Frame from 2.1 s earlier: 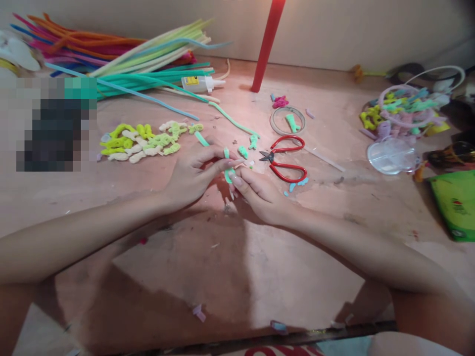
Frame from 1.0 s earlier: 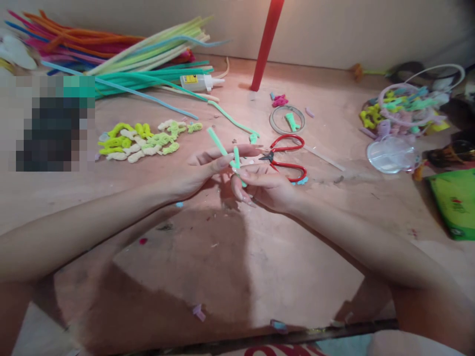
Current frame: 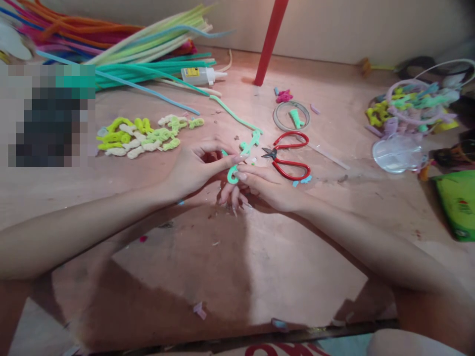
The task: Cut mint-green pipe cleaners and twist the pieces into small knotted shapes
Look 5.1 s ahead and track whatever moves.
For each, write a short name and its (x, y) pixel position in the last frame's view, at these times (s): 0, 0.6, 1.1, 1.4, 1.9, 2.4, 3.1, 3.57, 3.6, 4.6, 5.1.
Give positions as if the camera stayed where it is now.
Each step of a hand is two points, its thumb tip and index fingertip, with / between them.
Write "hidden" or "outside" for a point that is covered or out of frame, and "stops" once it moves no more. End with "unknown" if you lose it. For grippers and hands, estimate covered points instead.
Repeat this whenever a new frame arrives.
short mint-green pipe cleaner with a loop: (237, 166) (243, 168) (245, 167) (248, 167) (243, 169) (242, 165) (240, 168) (244, 173) (243, 170) (238, 165) (247, 166)
left hand: (252, 159)/(239, 163) (250, 178)/(239, 172) (252, 175)/(236, 168) (254, 172)/(237, 169) (251, 163)/(243, 173) (236, 161)/(234, 169) (239, 160)/(242, 172) (246, 178)/(248, 181) (247, 177)/(247, 181) (243, 168)/(233, 187) (241, 181)/(246, 179)
right hand: (229, 173)/(233, 192) (220, 180)/(222, 200) (220, 176)/(232, 199) (222, 174)/(222, 200) (228, 171)/(232, 195) (226, 168)/(232, 186) (223, 174)/(224, 193) (226, 182)/(221, 191) (226, 180)/(221, 191) (233, 178)/(229, 188) (227, 167)/(215, 180)

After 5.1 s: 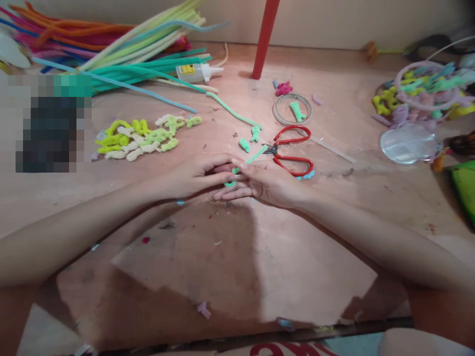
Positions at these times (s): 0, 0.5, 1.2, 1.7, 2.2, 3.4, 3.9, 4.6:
short mint-green pipe cleaner with a loop: (247, 163) (253, 154) (248, 154) (249, 156) (246, 161) (238, 159) (236, 162) (241, 163)
left hand: (241, 179)/(247, 177) (252, 168)/(242, 174) (236, 172)/(232, 179) (235, 162)/(228, 173) (246, 177)/(229, 179) (238, 173)/(228, 175) (243, 166)/(233, 173) (241, 161)/(236, 160)
right hand: (226, 165)/(214, 179) (236, 144)/(218, 141) (231, 147)/(243, 167) (235, 148)/(247, 180) (236, 160)/(248, 181) (232, 149)/(237, 180) (234, 163)/(237, 186) (221, 184)/(225, 188)

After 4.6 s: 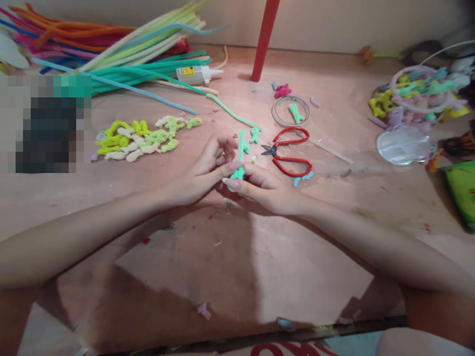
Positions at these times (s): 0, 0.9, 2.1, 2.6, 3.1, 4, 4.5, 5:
short mint-green pipe cleaner with a loop: (240, 164) (229, 153) (241, 167) (244, 166) (241, 165) (248, 157) stops
left hand: (241, 162)/(236, 161) (228, 153)/(217, 162) (243, 183)/(233, 188) (239, 181)/(233, 190) unknown
right hand: (221, 185)/(225, 189) (230, 158)/(240, 178) (228, 162)/(246, 187) (233, 159)/(253, 183) (233, 155)/(241, 168) (232, 160)/(245, 149) (233, 158)/(248, 154) (231, 158)/(249, 154)

